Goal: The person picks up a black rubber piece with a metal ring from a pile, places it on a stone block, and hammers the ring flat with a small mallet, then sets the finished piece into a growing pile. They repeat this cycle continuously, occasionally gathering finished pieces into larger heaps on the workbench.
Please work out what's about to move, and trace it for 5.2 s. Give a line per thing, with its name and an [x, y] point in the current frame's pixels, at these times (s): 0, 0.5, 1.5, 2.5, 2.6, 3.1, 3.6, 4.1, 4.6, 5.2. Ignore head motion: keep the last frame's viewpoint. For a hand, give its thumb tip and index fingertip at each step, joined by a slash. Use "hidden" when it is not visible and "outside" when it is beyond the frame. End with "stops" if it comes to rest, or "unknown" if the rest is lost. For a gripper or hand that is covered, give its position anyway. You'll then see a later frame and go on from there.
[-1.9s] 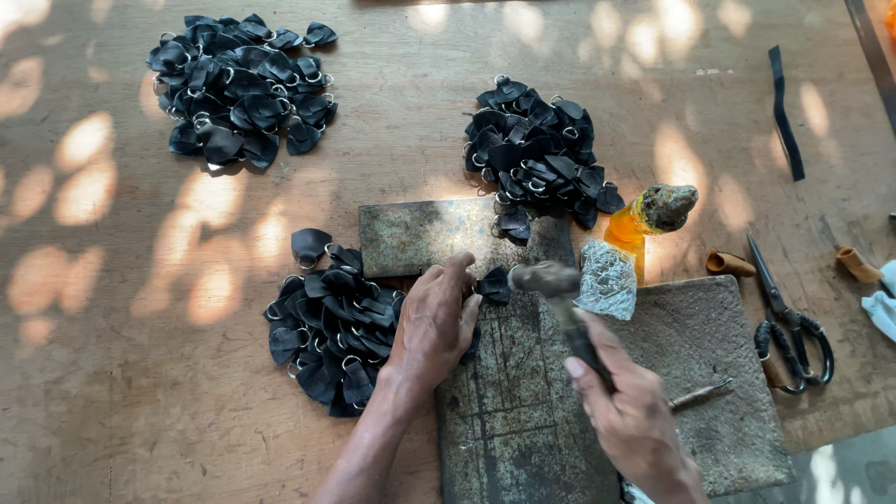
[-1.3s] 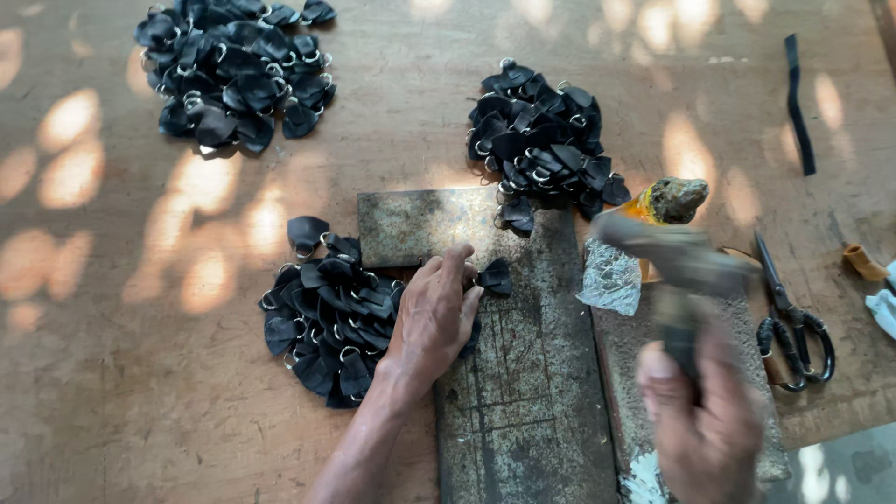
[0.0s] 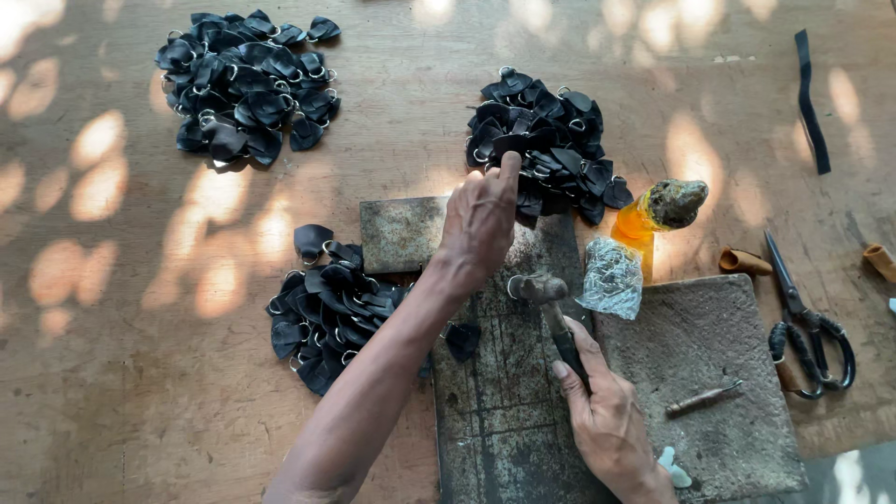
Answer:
ball-peen hammer: [554, 321] [552, 321] [593, 314] [658, 310] [548, 304] [537, 309] [561, 317] [556, 320] [558, 322] [648, 314]
black rubber piece with ring: [462, 340] [466, 338] [491, 284] [498, 286] [497, 286] [496, 284] [484, 168] stops
black rubber piece with ring: hidden hidden hidden hidden hidden hidden hidden [429, 295] [482, 270] [491, 269]
left hand: [489, 188]/[506, 178] [436, 340]/[440, 340] [468, 292]/[474, 250] [482, 294]/[469, 226] [482, 294]/[469, 228] [483, 290]/[468, 238] [456, 227]/[452, 207] [410, 297]/[416, 299] [468, 294]/[466, 278] [476, 289]/[471, 264]
right hand: [560, 364]/[570, 316] [556, 367]/[563, 313] [592, 372]/[606, 316] [623, 353]/[636, 308] [565, 342]/[574, 291] [551, 351]/[560, 297] [561, 362]/[573, 314] [557, 365]/[567, 321] [561, 366]/[569, 321] [618, 364]/[639, 305]

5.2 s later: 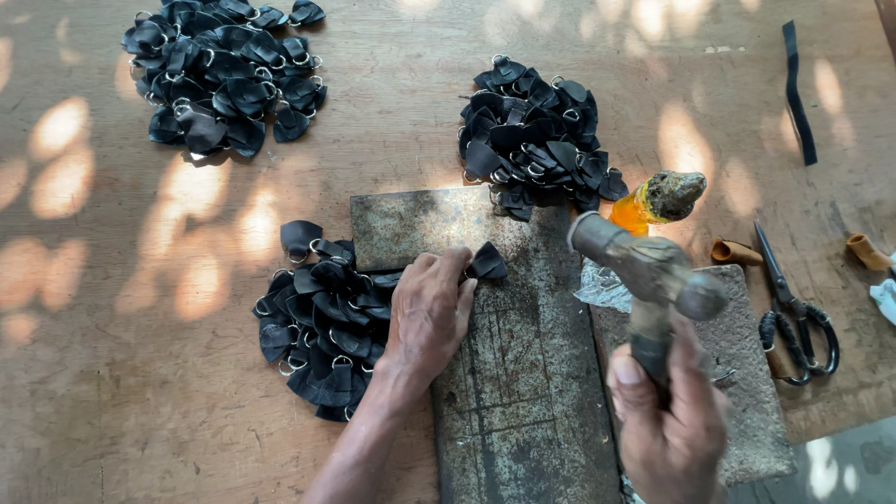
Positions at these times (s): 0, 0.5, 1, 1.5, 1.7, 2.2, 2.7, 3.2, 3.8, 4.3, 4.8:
ball-peen hammer: [650, 308] [680, 290] [692, 307] [550, 309] [542, 310] [535, 313] [526, 323] [522, 330] [524, 337] [522, 331] [526, 326]
black rubber piece with ring: [486, 263] [490, 270] [490, 270] [509, 245] [517, 189] hidden hidden hidden hidden hidden hidden
handful of black rubber pieces with rings: hidden hidden hidden [521, 198] [521, 198] [486, 149] [549, 142] [537, 126] [575, 66] [552, 80] [552, 80]
left hand: [470, 284]/[465, 259] [473, 285]/[463, 249] [473, 284]/[461, 243] [493, 256]/[497, 238] [500, 191]/[511, 187] [469, 155]/[465, 143] [556, 169]/[559, 155] [539, 146]/[537, 150] [573, 63]/[582, 49] [519, 233]/[517, 217] [533, 227]/[535, 142]
right hand: [620, 359]/[640, 299] [632, 340]/[661, 281] [630, 344]/[656, 290] [555, 350]/[564, 299] [547, 352]/[555, 302] [542, 357]/[549, 306] [535, 360]/[544, 316] [528, 366]/[541, 324] [528, 370]/[545, 332] [525, 371]/[540, 329] [529, 366]/[544, 325]

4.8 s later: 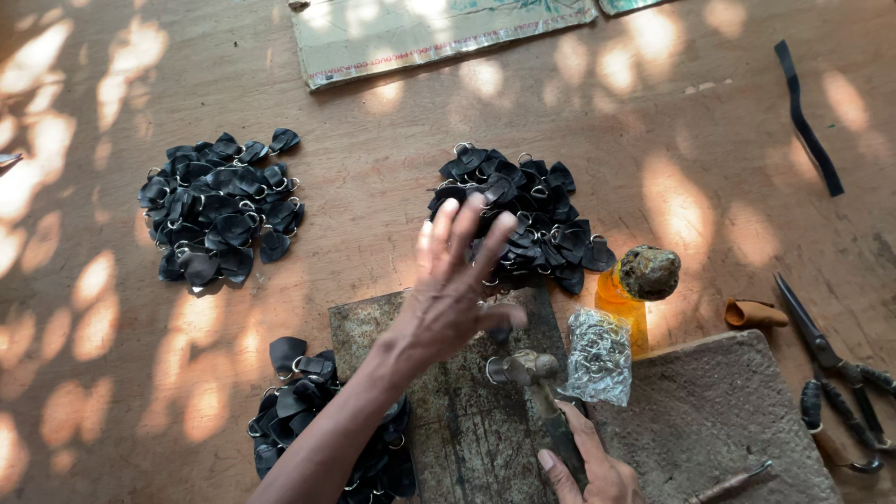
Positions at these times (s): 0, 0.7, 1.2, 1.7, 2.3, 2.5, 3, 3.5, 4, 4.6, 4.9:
ball-peen hammer: [542, 400] [554, 391] [558, 385] [562, 384] [560, 386] [560, 386] [558, 385] [550, 403] [625, 402] [527, 373] [681, 427]
black rubber piece with ring: hidden hidden hidden [432, 402] [454, 417] [443, 428] [450, 370] [457, 362] stops
black rubber piece with ring: hidden hidden hidden [441, 413] [465, 426] [460, 432] stops
black rubber piece with ring: hidden hidden hidden [442, 430] [472, 445] [466, 465] stops
left hand: [520, 309]/[508, 224] [462, 295]/[463, 269] [400, 431]/[401, 374] [456, 426]/[434, 379] [464, 444]/[453, 407] [430, 419]/[467, 396] [441, 383]/[447, 366] [457, 371]/[438, 337] [462, 367]/[436, 330] [460, 368]/[438, 331] [459, 367]/[431, 330]
right hand: [548, 447]/[563, 396] [556, 441]/[569, 390] [558, 436]/[574, 381] [557, 433]/[572, 386] [559, 439]/[572, 387] [556, 436]/[571, 387] [560, 436]/[565, 384] [557, 458]/[564, 396] [587, 455]/[601, 393] [558, 423]/[548, 360] [650, 495]/[663, 422]

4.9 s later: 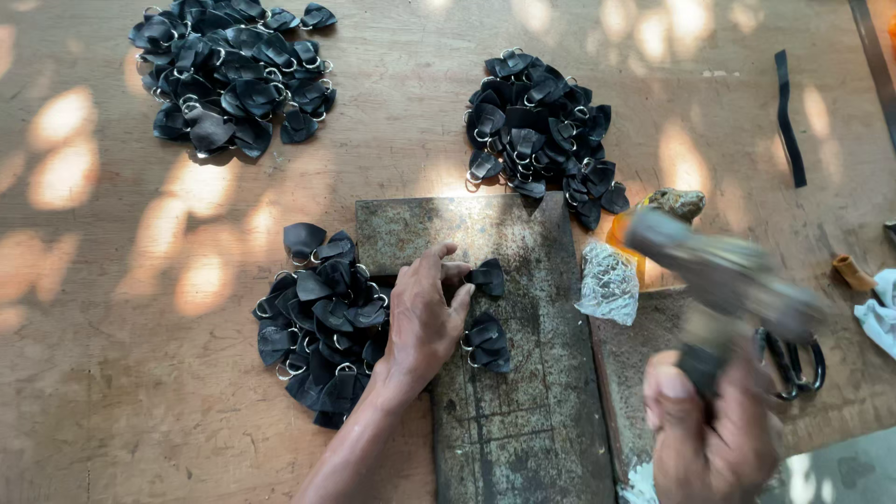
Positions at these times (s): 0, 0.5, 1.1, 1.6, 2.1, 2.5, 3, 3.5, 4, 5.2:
ball-peen hammer: [714, 319] [560, 314] [544, 323] [544, 318] [550, 315] [655, 326] [690, 300] [660, 310] [558, 310] [543, 317]
black rubber piece with ring: [486, 277] [485, 276] [504, 184] stops
black rubber piece with ring: [483, 332] [483, 332] [483, 332] [478, 291] [474, 275] [477, 271] [478, 274] [478, 273] [483, 267] [485, 171]
black rubber piece with ring: [490, 357] [490, 357] [490, 357] [490, 357] [490, 357] [490, 357] [490, 357] [490, 357] [490, 357] [475, 270]
left hand: [469, 287]/[451, 246] [465, 287]/[461, 254] [477, 295]/[474, 298] [458, 310]/[464, 300] [459, 293]/[454, 247] [463, 289]/[447, 245] [466, 288]/[454, 245] [466, 286]/[448, 242] [465, 278]/[458, 244] [450, 287]/[452, 279]
right hand: [677, 375]/[697, 316] [564, 361]/[575, 311] [547, 365]/[558, 318] [546, 362]/[555, 315] [552, 360]/[560, 314] [607, 366]/[622, 317] [634, 352]/[647, 304] [618, 350]/[621, 338] [560, 360]/[571, 310] [548, 363]/[557, 315]

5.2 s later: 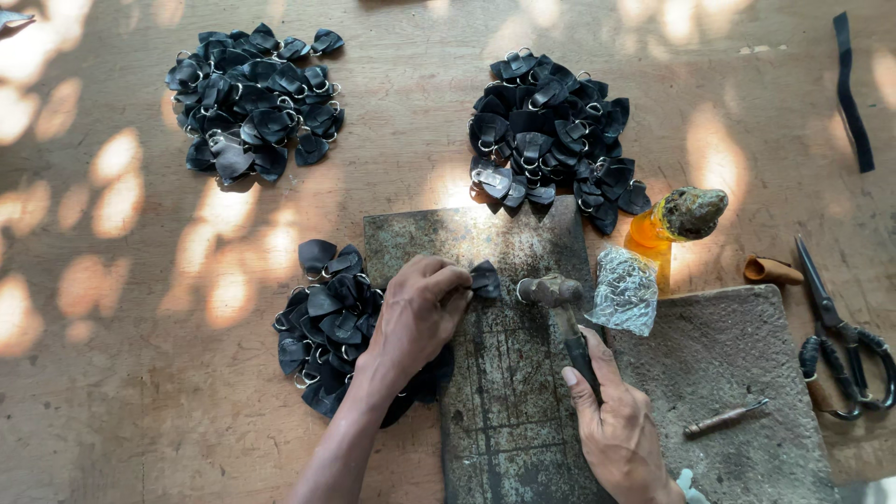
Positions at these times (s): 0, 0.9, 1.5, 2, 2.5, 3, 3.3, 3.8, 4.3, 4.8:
ball-peen hammer: [566, 323] [586, 299] [615, 294] [584, 305] [560, 319] [560, 320] [560, 319] [565, 312] [550, 314] [547, 295]
black rubber piece with ring: [483, 280] [488, 281] [491, 281] [492, 280] [503, 181] stops
black rubber piece with ring: hidden hidden hidden hidden [436, 361] [467, 326] [483, 278] [494, 275] stops
left hand: [466, 295]/[467, 287] [481, 287]/[459, 240] [484, 293]/[462, 247] [482, 289]/[469, 246] [490, 259]/[492, 258] [448, 341]/[450, 328] [471, 300]/[475, 283] [481, 288]/[483, 267] [482, 289]/[467, 244] [487, 289]/[463, 230]
right hand: [570, 372]/[581, 321] [594, 361]/[597, 311] [610, 355]/[624, 293] [584, 358]/[600, 305] [564, 368]/[574, 322] [562, 365]/[567, 321] [563, 367]/[571, 323] [573, 362]/[580, 314] [563, 358]/[564, 305] [567, 331]/[571, 282]

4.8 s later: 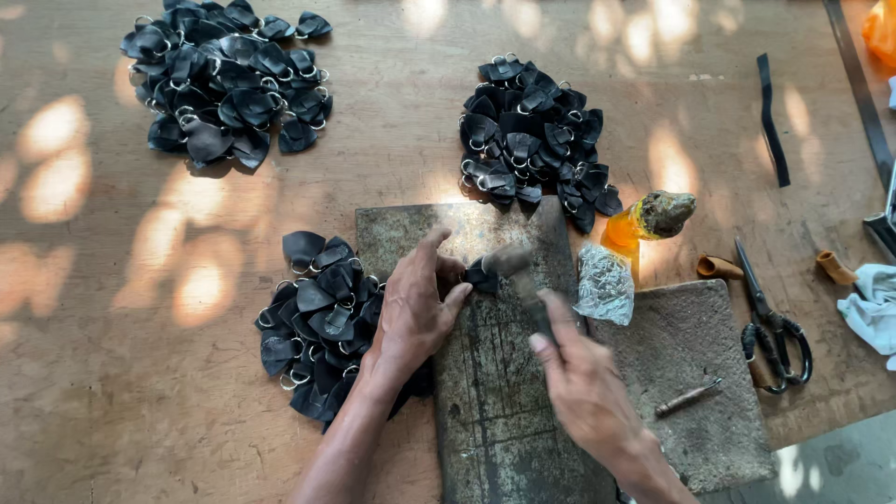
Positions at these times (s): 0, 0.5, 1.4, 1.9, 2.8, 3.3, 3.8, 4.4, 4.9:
ball-peen hammer: [529, 291] [525, 304] [546, 318] [540, 319] [540, 320] [579, 313] [565, 303] [669, 317] [547, 316]
black rubber piece with ring: [482, 276] [479, 273] [513, 194] stops
left hand: [469, 287]/[448, 227] [470, 288]/[446, 226] [497, 199]/[497, 163] [344, 316]/[390, 289] [457, 302]/[457, 281] [460, 297]/[463, 281] [462, 298]/[450, 245] [462, 297]/[444, 239] [451, 287]/[451, 242]
right hand: [549, 325]/[551, 279] [552, 337]/[553, 294] [546, 366]/[549, 333] [538, 366]/[548, 332] [541, 367]/[547, 327] [582, 373]/[587, 323] [576, 364]/[581, 310] [632, 365]/[655, 308] [548, 364]/[557, 323]

